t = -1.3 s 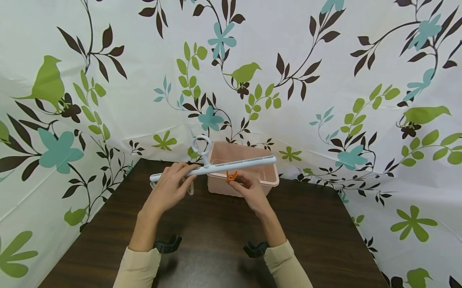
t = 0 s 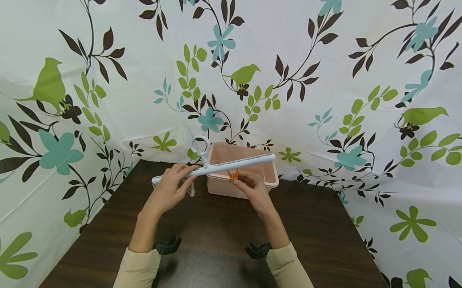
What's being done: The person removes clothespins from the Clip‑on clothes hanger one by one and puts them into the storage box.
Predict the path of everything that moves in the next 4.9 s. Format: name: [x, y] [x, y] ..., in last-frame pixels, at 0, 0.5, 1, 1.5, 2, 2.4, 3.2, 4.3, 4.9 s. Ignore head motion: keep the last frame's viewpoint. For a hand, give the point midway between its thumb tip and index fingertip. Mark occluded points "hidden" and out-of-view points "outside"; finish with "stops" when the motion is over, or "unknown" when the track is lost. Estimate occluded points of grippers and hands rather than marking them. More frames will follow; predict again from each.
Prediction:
orange clothespin: [234, 175] [236, 174] [239, 174] [241, 175] [243, 175] [244, 175] [243, 174] stops
right hand: [231, 178] [235, 176] [238, 175] [241, 173] [242, 169] [242, 169] [240, 171] [245, 171] [241, 167]

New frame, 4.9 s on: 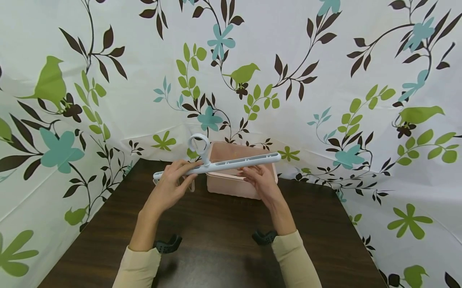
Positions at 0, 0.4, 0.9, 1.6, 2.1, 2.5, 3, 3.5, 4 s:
light blue clip hanger: [210, 166] [212, 168] [213, 169] [213, 169] [212, 169] [213, 170] [215, 175] [222, 181] [232, 181]
orange clothespin: [242, 170] [244, 156] [239, 157] [239, 159] hidden hidden hidden [227, 173] [227, 173]
whitish clothespin: [155, 182] [157, 183] [157, 184] [157, 184] [157, 185] [159, 185] [157, 187] [164, 187] [173, 179]
pale pink clothespin: [192, 186] [193, 187] [194, 188] [193, 189] [193, 189] [194, 190] [194, 193] [203, 196] [210, 194]
left hand: [196, 172] [197, 172] [199, 174] [199, 174] [198, 174] [200, 175] [202, 179] [208, 183] [218, 180]
right hand: [241, 166] [241, 164] [239, 161] [238, 163] [239, 164] [251, 160] [273, 159] [257, 176] [249, 190]

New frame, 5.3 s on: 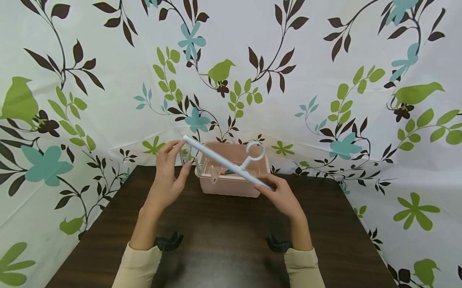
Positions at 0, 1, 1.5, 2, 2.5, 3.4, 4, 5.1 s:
light blue clip hanger: [238, 170] [240, 170] [238, 173] [237, 175] [235, 177] [238, 180] stops
whitish clothespin: [185, 156] [185, 157] [180, 163] [177, 162] [172, 163] [173, 167] [170, 166] [180, 164]
pale gray clothespin: [200, 167] [202, 168] [198, 173] [197, 177] [194, 180] [197, 185] [200, 183] [204, 184]
pale pink clothespin: [215, 175] [219, 177] [215, 182] [214, 185] [213, 187] [216, 190] [218, 190] [222, 191]
left hand: [183, 152] [188, 160] [179, 160] [178, 161] [173, 163] [171, 169] [176, 166] [178, 168]
right hand: [253, 184] [256, 184] [254, 186] [253, 188] [252, 189] [257, 192] [258, 192] [261, 192]

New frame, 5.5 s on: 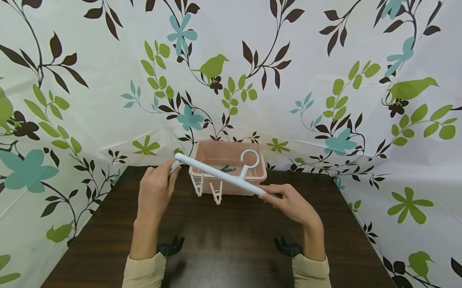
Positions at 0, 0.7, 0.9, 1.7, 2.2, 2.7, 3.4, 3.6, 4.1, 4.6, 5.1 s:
light blue clip hanger: [237, 181] [252, 165] [253, 166] [262, 165] [262, 165] [261, 165] [250, 168] [246, 171] [242, 172] stops
whitish clothespin: [174, 166] [175, 157] [183, 158] [212, 149] [213, 153] hidden hidden hidden hidden hidden hidden
pale gray clothespin: [198, 186] [213, 162] [214, 162] [225, 156] [225, 156] [224, 155] [211, 162] [205, 166] [200, 167] stops
pale pink clothespin: [217, 193] [230, 173] [231, 173] [241, 166] [241, 166] [240, 166] [228, 170] [224, 174] [220, 177] stops
left hand: [172, 166] [170, 159] [181, 157] [210, 150] [217, 152] [217, 153] [209, 157] [206, 164] [200, 168] stops
right hand: [257, 195] [269, 182] [270, 182] [278, 180] [278, 180] [277, 179] [265, 183] [262, 184] [259, 186] stops

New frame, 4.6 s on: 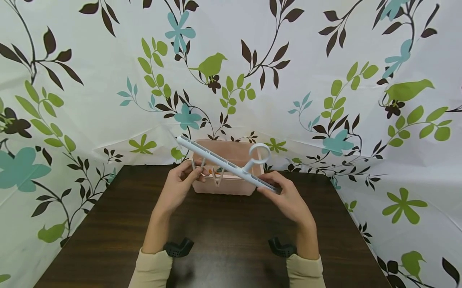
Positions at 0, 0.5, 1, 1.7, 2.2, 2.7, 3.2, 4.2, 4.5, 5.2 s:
light blue clip hanger: [240, 172] [239, 173] [239, 175] [237, 176] [235, 178] [235, 178] [241, 173] [248, 169] stops
pale gray clothespin: [198, 167] [196, 167] [194, 167] [190, 167] [184, 169] [186, 170] [186, 166] [204, 161] [207, 158] hidden
pale pink clothespin: [217, 177] [216, 179] [216, 181] [216, 184] [215, 186] [214, 188] [219, 182] [225, 177] stops
left hand: [199, 168] [198, 168] [195, 169] [191, 169] [186, 174] [184, 171] [182, 170] [207, 160] [212, 157] [215, 151]
right hand: [257, 186] [256, 186] [256, 188] [255, 190] [253, 191] [252, 190] [257, 188] [263, 184] stops

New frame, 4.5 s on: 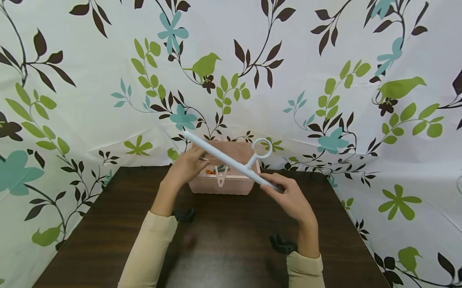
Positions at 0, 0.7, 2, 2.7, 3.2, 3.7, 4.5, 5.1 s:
light blue clip hanger: [244, 168] [246, 168] [242, 166] [238, 166] [237, 167] [235, 169] [235, 173] [234, 173]
pale pink clothespin: [221, 177] [223, 176] [218, 171] [215, 170] [212, 171] [210, 173] [206, 171] [200, 168]
left hand: [207, 157] [211, 151] [210, 164] [215, 178] [212, 178] [210, 179] [206, 176] [201, 170]
right hand: [259, 183] [261, 182] [257, 179] [254, 181] [252, 182] [251, 185] stops

